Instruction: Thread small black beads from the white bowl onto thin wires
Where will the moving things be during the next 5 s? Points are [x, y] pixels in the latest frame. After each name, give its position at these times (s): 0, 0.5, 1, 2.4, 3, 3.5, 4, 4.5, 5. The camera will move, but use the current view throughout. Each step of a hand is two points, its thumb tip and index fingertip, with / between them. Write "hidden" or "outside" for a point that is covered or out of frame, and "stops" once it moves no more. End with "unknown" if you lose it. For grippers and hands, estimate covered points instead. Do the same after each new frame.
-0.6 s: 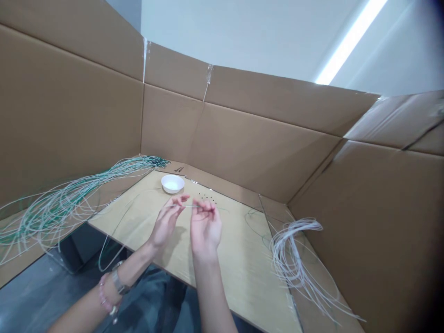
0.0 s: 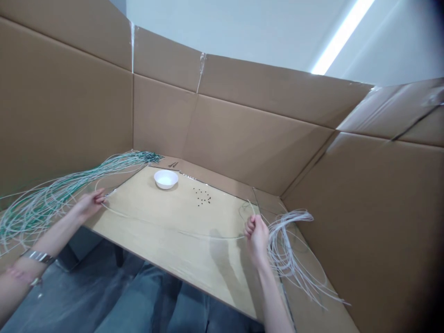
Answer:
pair of thin green and white wires: [177, 232] [198, 236] [172, 236] [174, 230] [186, 235] [196, 226] [220, 193] [223, 185] [223, 188]
small black bead: hidden hidden hidden hidden hidden [210, 193] [236, 165] stops
right hand: [255, 211]/[248, 209] [227, 217]/[220, 224] [214, 236]/[204, 247] [224, 203]/[220, 206] [221, 204]/[218, 204] [228, 190]/[228, 191] [244, 172]/[260, 161] [250, 170]/[270, 159] [249, 170]/[271, 159]

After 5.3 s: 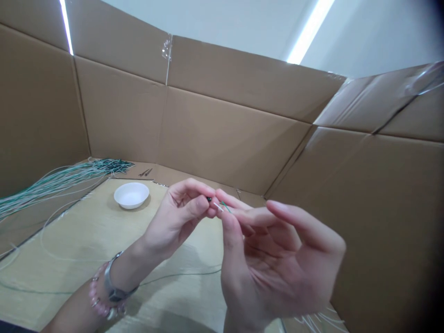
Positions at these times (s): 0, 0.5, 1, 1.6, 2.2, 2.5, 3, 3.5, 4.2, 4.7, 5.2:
pair of thin green and white wires: [177, 274] [175, 274] [170, 279] [170, 279] [165, 278] [162, 282] [159, 280] [152, 294] [145, 322] [151, 323] [157, 321]
small black bead: [209, 199] [206, 198] [204, 201] [199, 200] [202, 209] [200, 213] [198, 211] [190, 206] [192, 221] stops
left hand: [214, 196]/[212, 195] [210, 199]/[208, 193] [210, 202]/[207, 195] [200, 202]/[199, 198] [205, 211]/[205, 197] [200, 212]/[205, 205] [193, 216]/[210, 205] [185, 209]/[198, 202] [188, 223]/[198, 221] [193, 218]/[194, 216] [190, 220]/[196, 217]
right hand: [227, 208]/[274, 197] [221, 209]/[269, 192] [222, 213]/[276, 194] [222, 215]/[282, 197] [220, 216]/[276, 195] [217, 214]/[275, 185] [213, 212]/[257, 180] [197, 212]/[195, 202] [193, 215]/[191, 234] [197, 209]/[190, 221] [197, 215]/[196, 235]

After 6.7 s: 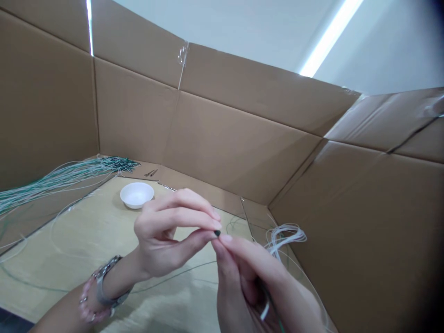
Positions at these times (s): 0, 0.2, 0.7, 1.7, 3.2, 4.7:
pair of thin green and white wires: [173, 276] [173, 275] [203, 269] [138, 275] [188, 224] [184, 315]
small black bead: [217, 232] [216, 230] [216, 221] hidden hidden hidden
small black bead: hidden hidden hidden hidden [145, 204] [217, 221]
left hand: [220, 231]/[222, 230] [219, 229]/[221, 228] [219, 218]/[220, 224] [144, 189]/[141, 188] [145, 203]/[143, 202] [222, 219]/[217, 219]
right hand: [223, 234]/[218, 235] [221, 234]/[216, 234] [218, 230]/[218, 235] [211, 208]/[213, 205] [199, 193]/[200, 193] [238, 226]/[232, 234]

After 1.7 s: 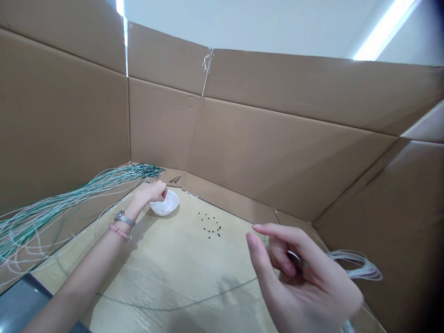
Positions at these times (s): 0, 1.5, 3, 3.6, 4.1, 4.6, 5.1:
pair of thin green and white wires: [170, 309] [220, 247] outside outside outside outside outside
small black bead: hidden [170, 212] [269, 262] [257, 264] [258, 265] [264, 269] [264, 265]
left hand: [169, 198]/[166, 196] [170, 212]/[168, 210] [276, 260]/[268, 258] [262, 272]/[260, 264] [261, 269]/[268, 270] [256, 262]/[272, 273] [248, 256]/[271, 263]
right hand: [250, 233]/[254, 231] [231, 210]/[232, 210] [300, 272]/[295, 286] [283, 274]/[279, 285] [276, 270]/[276, 286] [266, 267]/[268, 277] [271, 270]/[274, 289]

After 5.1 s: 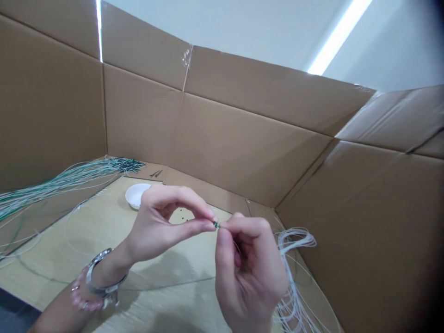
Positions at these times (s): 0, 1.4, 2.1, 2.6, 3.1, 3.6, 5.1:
pair of thin green and white wires: [166, 283] [164, 286] [165, 286] [165, 291] [165, 296] [168, 306] [169, 285]
small black bead: [215, 224] [205, 222] [207, 217] [208, 219] [205, 223] [203, 229] [218, 248]
left hand: [207, 222]/[216, 219] [198, 218]/[203, 217] [206, 216]/[209, 216] [206, 216]/[210, 220] [200, 216]/[208, 221] [202, 224]/[202, 229] [207, 195]/[206, 195]
right hand: [221, 228]/[219, 238] [214, 223]/[210, 231] [218, 223]/[214, 224] [217, 221]/[209, 225] [215, 226]/[208, 231] [203, 234]/[212, 230] [218, 192]/[217, 200]

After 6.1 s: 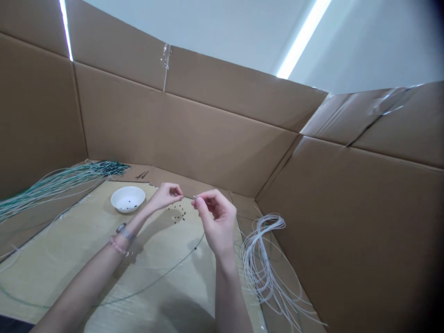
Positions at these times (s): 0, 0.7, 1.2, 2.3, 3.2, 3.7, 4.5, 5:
pair of thin green and white wires: [149, 286] [170, 261] [169, 271] [165, 270] [165, 268] [163, 269] [160, 269] [159, 270]
small black bead: [182, 196] [185, 206] [190, 213] [191, 214] [193, 211] [190, 208] [189, 209] [184, 210]
left hand: [187, 195]/[183, 197] [190, 208]/[183, 205] [193, 215]/[189, 210] [192, 215]/[195, 212] [192, 212]/[198, 207] [187, 207]/[189, 204] [182, 209]/[192, 206] [181, 208]/[185, 209]
right hand: [197, 197]/[195, 202] [197, 216]/[191, 218] [196, 219]/[193, 221] [196, 217]/[192, 222] [197, 216]/[192, 219] [197, 212]/[192, 214] [197, 210]/[191, 211] [189, 213]/[186, 209]

